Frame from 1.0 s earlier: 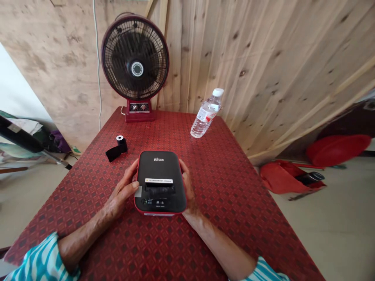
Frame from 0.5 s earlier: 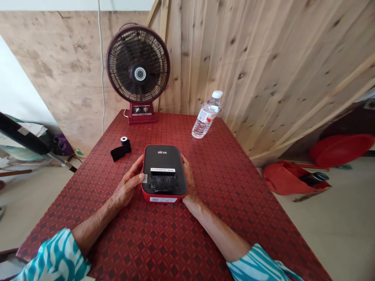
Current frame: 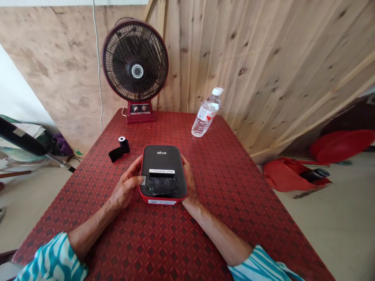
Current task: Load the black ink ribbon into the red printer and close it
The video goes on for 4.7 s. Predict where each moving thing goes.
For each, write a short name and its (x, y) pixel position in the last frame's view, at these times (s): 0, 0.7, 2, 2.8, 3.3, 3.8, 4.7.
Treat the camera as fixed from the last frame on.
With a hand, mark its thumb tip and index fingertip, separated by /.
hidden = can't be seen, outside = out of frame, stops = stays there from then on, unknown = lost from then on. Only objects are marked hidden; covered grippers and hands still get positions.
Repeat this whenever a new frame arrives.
black ink ribbon roll: (124, 145) (124, 145) (124, 145) (124, 145) (125, 147) (177, 170) (171, 174)
black ink ribbon roll: hidden (162, 170) (137, 138) (140, 145) stops
left hand: (144, 177)/(145, 156) (143, 176)/(144, 156) (137, 141)/(139, 130) (132, 133)/(131, 127) (127, 145)/(126, 140) (159, 170)/(164, 156) (162, 178)/(165, 179)
right hand: (184, 166)/(179, 156) (172, 162)/(166, 157) unknown

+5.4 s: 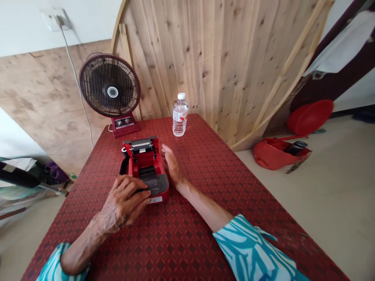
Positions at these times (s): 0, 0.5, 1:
black ink ribbon roll: (147, 173) (151, 184) (151, 186)
left hand: (147, 197)/(153, 194) (145, 198)/(152, 193) (135, 173)/(132, 160)
right hand: (166, 151)/(161, 144) (163, 161)/(163, 166) (164, 164)/(161, 157)

